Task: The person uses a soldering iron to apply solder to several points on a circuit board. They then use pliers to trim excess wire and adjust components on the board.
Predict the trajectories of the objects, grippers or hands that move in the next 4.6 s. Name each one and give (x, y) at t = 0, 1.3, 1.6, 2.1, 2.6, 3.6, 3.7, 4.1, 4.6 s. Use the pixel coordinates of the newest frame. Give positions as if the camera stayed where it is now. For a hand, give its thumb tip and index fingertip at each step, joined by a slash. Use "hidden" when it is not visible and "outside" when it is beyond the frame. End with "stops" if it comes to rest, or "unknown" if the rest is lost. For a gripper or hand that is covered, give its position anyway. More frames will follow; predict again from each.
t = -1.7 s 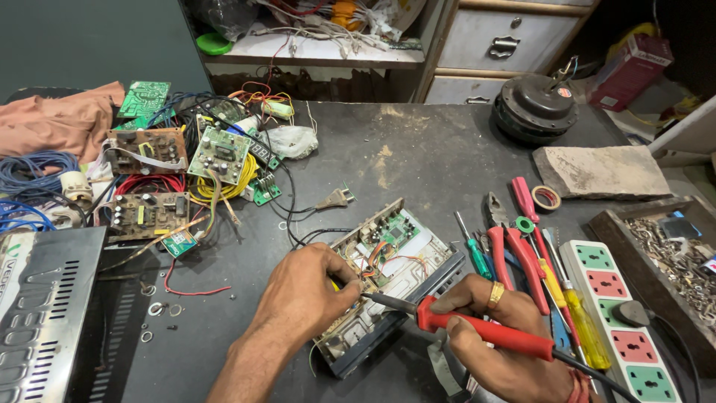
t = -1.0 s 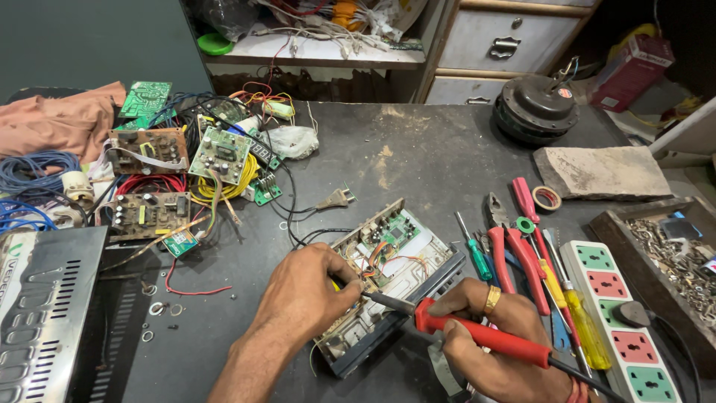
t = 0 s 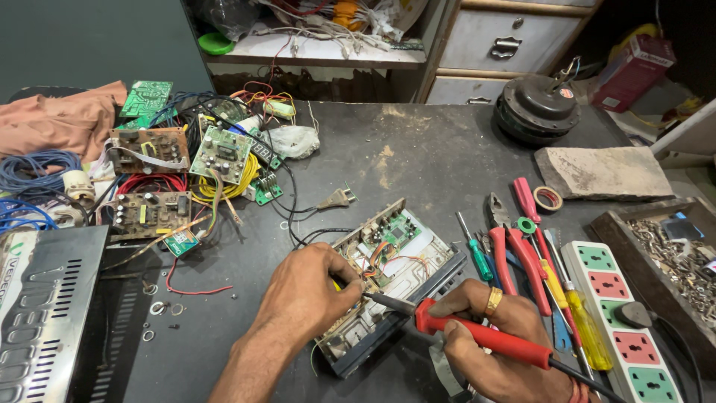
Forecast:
red-handled soldering iron: (451, 326) (451, 327) (451, 327) (451, 328) (450, 328) (449, 326) (449, 326) (467, 317) (475, 314)
right hand: (454, 327)/(442, 317) (456, 327)/(445, 319) (455, 326)/(445, 318) (457, 329)/(447, 320) (455, 327)/(445, 318) (450, 324)/(441, 317) (451, 325)/(442, 317) (470, 319)/(458, 312) (477, 314)/(466, 306)

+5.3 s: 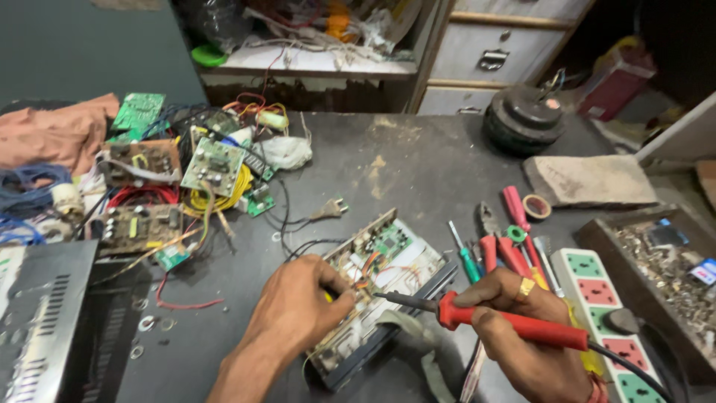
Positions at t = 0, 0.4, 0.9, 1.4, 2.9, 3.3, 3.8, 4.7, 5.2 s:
red-handled soldering iron: (474, 317) (600, 240) (572, 289) (546, 254) (490, 252) (486, 241) (487, 234) (574, 215) (564, 223)
green spool of solder wire: (516, 234) (516, 234) (516, 234) (516, 234) (454, 281) (452, 249) (457, 240) (412, 227) (390, 231)
left hand: (348, 297)/(339, 290) (348, 294)/(337, 289) (320, 326)/(311, 319) (320, 332)/(313, 319) (397, 316)/(398, 268) (414, 284)/(396, 252) (423, 280)/(408, 242) (392, 256)/(392, 232) (382, 247)/(374, 230)
right hand: (482, 314)/(470, 305) (641, 245)/(618, 248) (590, 291)/(593, 301) (577, 260)/(547, 258) (470, 288)/(483, 263) (449, 299)/(475, 254) (451, 283)/(480, 242) (619, 208)/(568, 216) (596, 208)/(568, 230)

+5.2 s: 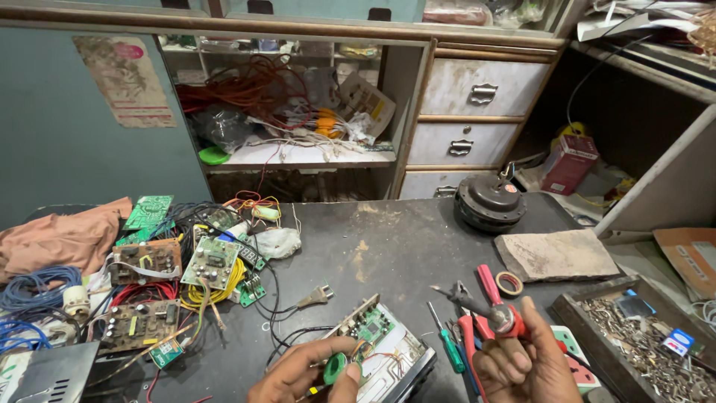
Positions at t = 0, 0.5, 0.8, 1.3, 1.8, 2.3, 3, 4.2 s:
red-handled soldering iron: (509, 321) (582, 286) (565, 290) (559, 283) (559, 299) (491, 355) (480, 358) (483, 358)
left hand: (353, 356)/(347, 339) (343, 356)/(333, 336) (344, 356)/(333, 336) (350, 360)/(340, 335) (353, 362)/(346, 333) (349, 369)/(328, 322) (354, 382)/(325, 316) (351, 381)/(311, 303)
right hand: (533, 308)/(512, 329) (587, 289)/(580, 290) (562, 285)/(565, 284) (552, 287)/(553, 281) (569, 291)/(549, 296) (501, 340)/(497, 366) (495, 341)/(479, 363) (496, 342)/(484, 366)

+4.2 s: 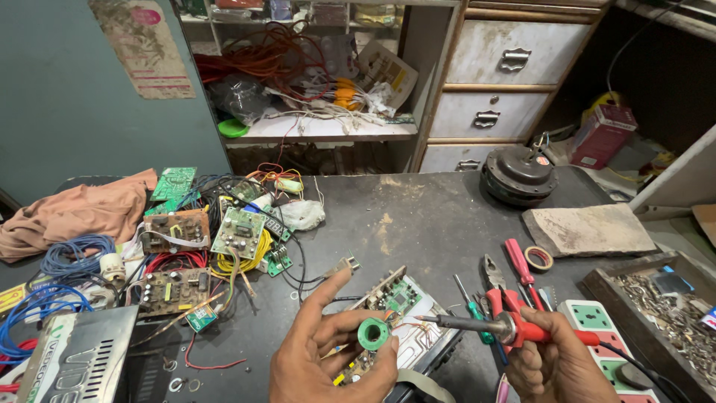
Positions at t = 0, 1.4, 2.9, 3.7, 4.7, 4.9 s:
red-handled soldering iron: (518, 329) (522, 329) (500, 359) (483, 364) (473, 366) (471, 368)
green spool of solder wire: (373, 334) (347, 327) outside stops
left hand: (390, 348)/(345, 271) (364, 343)/(330, 275) (362, 366)/(357, 355) stops
right hand: (532, 314)/(519, 337) (536, 313)/(522, 337) (516, 342)/(504, 353) (487, 358)/(483, 354) (474, 361)/(470, 356) (468, 365)/(464, 359)

